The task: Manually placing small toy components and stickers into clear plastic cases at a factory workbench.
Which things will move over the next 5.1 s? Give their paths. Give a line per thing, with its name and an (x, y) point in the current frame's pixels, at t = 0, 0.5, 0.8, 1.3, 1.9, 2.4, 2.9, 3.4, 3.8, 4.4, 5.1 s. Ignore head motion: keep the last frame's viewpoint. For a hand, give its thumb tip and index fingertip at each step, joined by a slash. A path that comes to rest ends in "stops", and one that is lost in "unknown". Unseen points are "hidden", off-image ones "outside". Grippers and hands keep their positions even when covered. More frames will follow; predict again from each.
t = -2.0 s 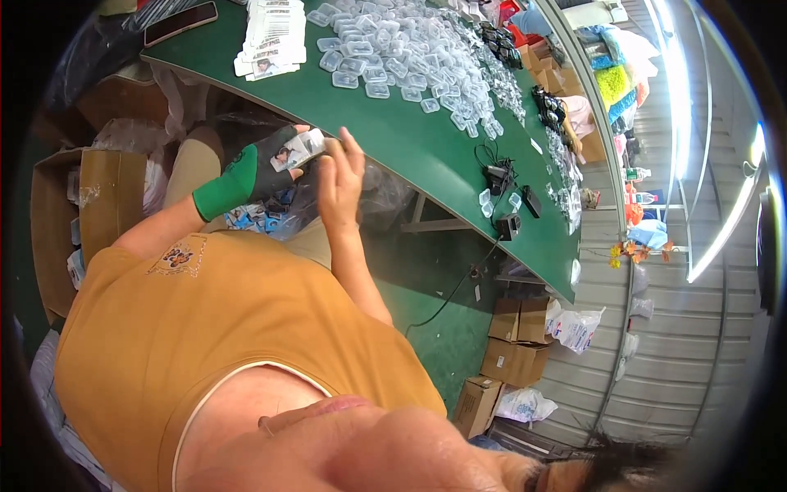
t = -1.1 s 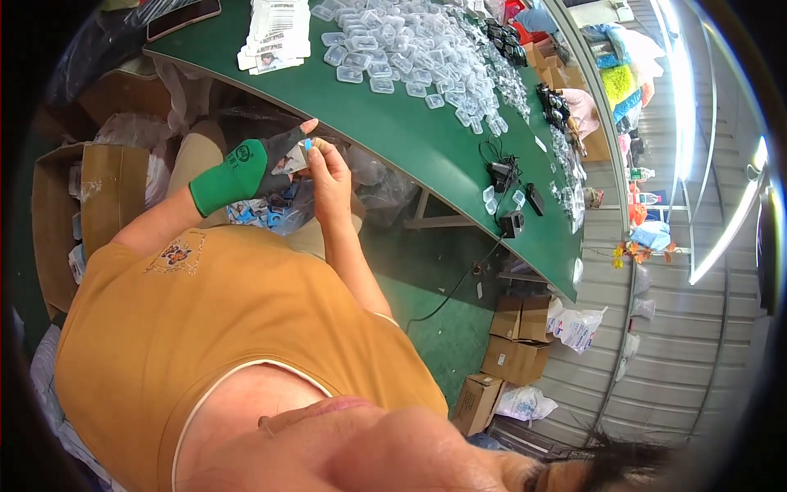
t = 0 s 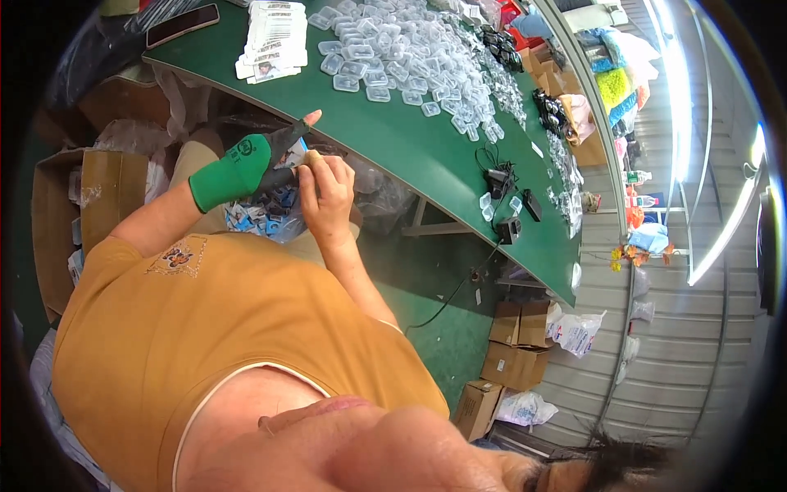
small printed paper box: (293, 155) (327, 128) (305, 139) (290, 147) (281, 168) (281, 173) (257, 188) hidden hidden hidden hidden
left hand: (294, 166)/(317, 107) (295, 160)/(301, 101) (294, 165)/(307, 121) (293, 170)/(298, 132) (280, 176)/(303, 120) (288, 194)/(298, 135) (275, 199)/(283, 136) (261, 99)/(265, 74) (248, 100)/(249, 77) (230, 120)/(229, 84) (242, 214)/(251, 179)
right hand: (305, 168)/(310, 151) (327, 141)/(340, 128) (303, 154)/(324, 126) (304, 149)/(308, 132) (296, 163)/(299, 155) (293, 177)/(297, 162) (271, 181)/(270, 167) (308, 186)/(311, 179) (309, 197)/(308, 192) (258, 218)/(260, 216) (252, 221)/(255, 227)

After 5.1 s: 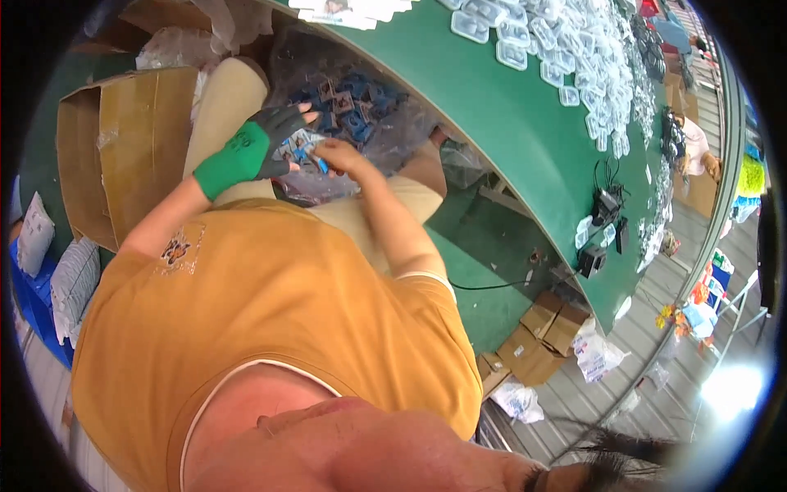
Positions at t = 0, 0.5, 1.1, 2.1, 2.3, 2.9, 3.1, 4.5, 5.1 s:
small printed paper box: (316, 160) (314, 153) (311, 178) hidden hidden hidden hidden hidden hidden
small printed paper box: hidden hidden hidden (342, 22) (356, 56) (300, 73) (317, 90) (348, 106) (346, 107)
left hand: (296, 157)/(313, 117) (307, 176)/(324, 133) (308, 192)/(330, 150) (313, 32)/(328, 6) (315, 69)/(335, 21) (307, 97)/(308, 60) (319, 121)/(323, 71) (347, 127)/(358, 76) (341, 130)/(354, 77)
right hand: (313, 152)/(315, 157) (346, 155)/(335, 146) (328, 186)/(326, 163) (369, 112)/(358, 111) (378, 83)/(380, 63) (419, 58)/(421, 47) outside (371, 120)/(378, 105) (396, 124)/(391, 104)

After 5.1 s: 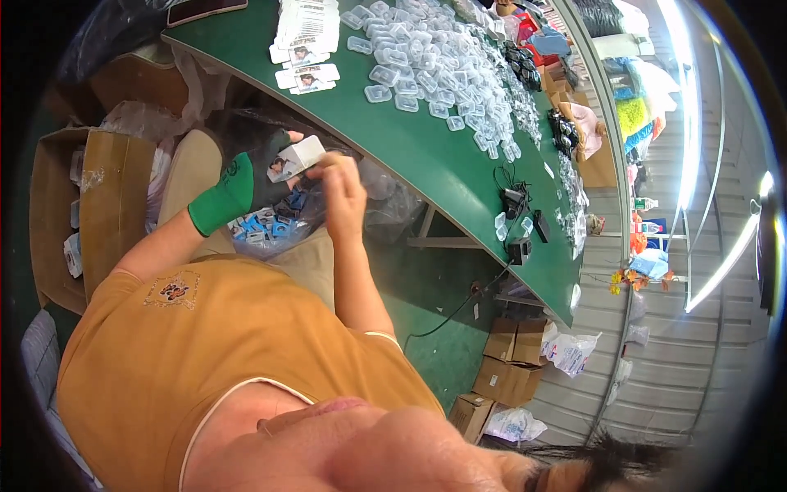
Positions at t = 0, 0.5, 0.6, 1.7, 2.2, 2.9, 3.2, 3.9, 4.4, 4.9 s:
small printed paper box: (294, 160) (293, 175) (292, 175) (283, 174) (346, 149) (304, 170) (302, 170) (287, 166) (278, 175) (283, 175)
left hand: (291, 179)/(299, 135) (290, 188)/(309, 134) (291, 188)/(309, 134) (291, 190)/(297, 126) (290, 173)/(286, 105) (291, 200)/(301, 152) (298, 197)/(303, 153) (284, 179)/(298, 117) (280, 183)/(293, 123) (282, 188)/(299, 121)
right hand: (333, 165)/(327, 152) (305, 167)/(308, 164) (309, 165)/(311, 163) (294, 188)/(300, 167) (343, 161)/(347, 162) (299, 183)/(313, 157) (304, 174)/(310, 156) (296, 160)/(295, 150) (289, 181)/(289, 165) (296, 178)/(299, 165)

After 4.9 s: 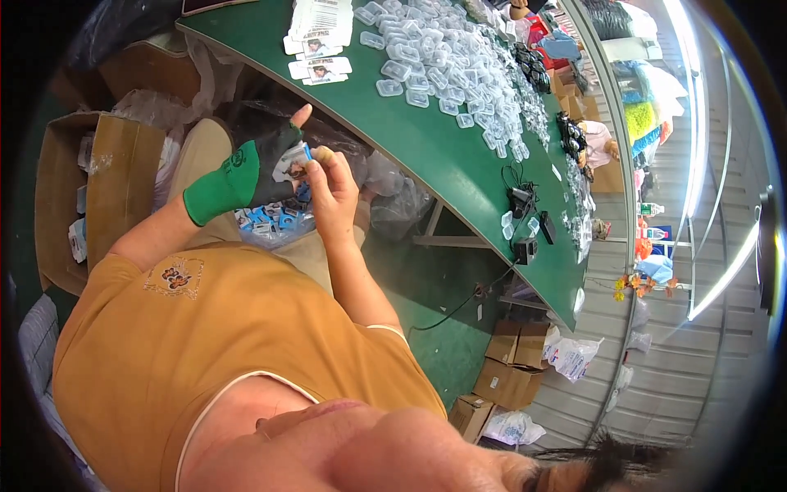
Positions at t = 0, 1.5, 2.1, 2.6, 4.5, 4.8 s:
small printed paper box: (320, 70) (322, 71) (321, 124) (315, 119) (319, 141) (323, 132)
left hand: (291, 176)/(310, 110) (291, 106)/(312, 74) (303, 143)/(317, 104) (304, 140)/(312, 109) (315, 158)/(332, 115) (317, 152)/(332, 105)
right hand: (306, 167)/(308, 154) (347, 175)/(341, 174) (331, 136)/(328, 130) (362, 104)/(379, 91) (336, 137)/(334, 131) (335, 147)/(339, 131)

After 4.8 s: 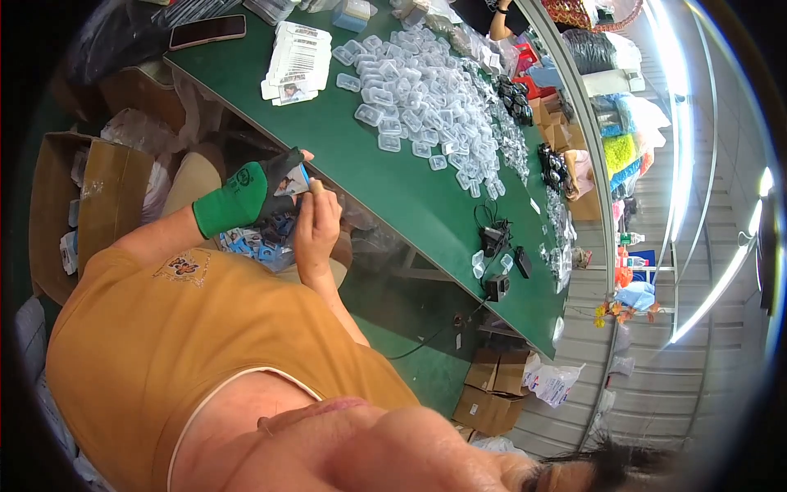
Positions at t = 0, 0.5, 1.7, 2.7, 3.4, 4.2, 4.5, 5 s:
small printed paper box: (293, 182) (293, 186) (307, 169) (297, 185) (294, 185) (290, 187) (286, 188) hidden
left hand: (290, 198)/(304, 153) (292, 205)/(320, 143) (285, 197)/(307, 145) (282, 203)/(299, 167) (283, 197)/(314, 143) (287, 196)/(316, 140) (288, 203)/(311, 139) (269, 148)/(283, 106)
right hand: (305, 195)/(310, 179) (318, 171)/(311, 163) (311, 186)/(330, 157) (339, 165)/(320, 156) (325, 176)/(316, 166) (306, 191)/(306, 181) (296, 199)/(302, 180) (315, 199)/(316, 190)

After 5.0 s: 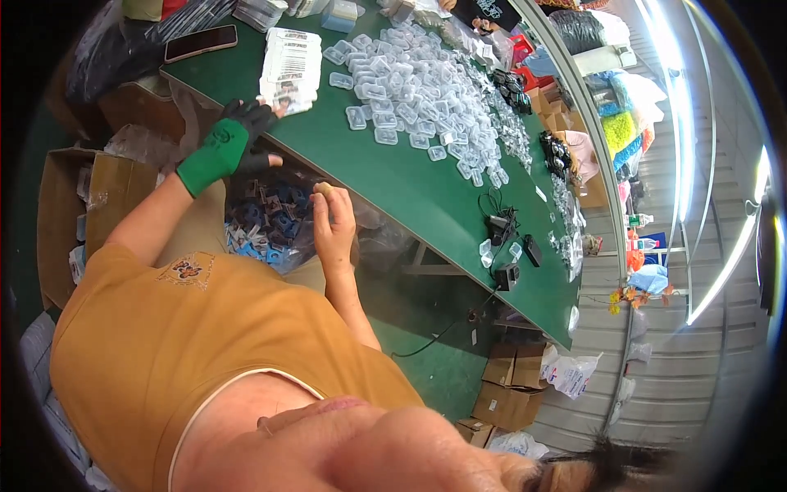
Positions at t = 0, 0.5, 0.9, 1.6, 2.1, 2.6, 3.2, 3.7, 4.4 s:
small printed paper box: (285, 103) (301, 172) (293, 185) (290, 171) (273, 155) (288, 180) (265, 144) (281, 164) (288, 174)
small clear plastic case: (355, 117) (355, 117) (355, 117) (355, 117) (355, 117) (355, 117) (355, 117) (324, 160) hidden
left hand: (269, 150)/(279, 107) (272, 180)/(285, 166) (276, 195)/(286, 168) (275, 182)/(289, 159) (268, 168)/(273, 133) (267, 191)/(290, 157) (267, 166)/(272, 146) (280, 184)/(284, 141) (289, 192)/(295, 155)
right hand: (316, 196)/(317, 187) (310, 177)/(301, 171) (309, 183)/(307, 170) (281, 177)/(283, 148) (290, 156)/(284, 140) (281, 186)/(274, 179) (343, 124)/(360, 108) (329, 171)/(340, 148) (301, 182)/(303, 167)

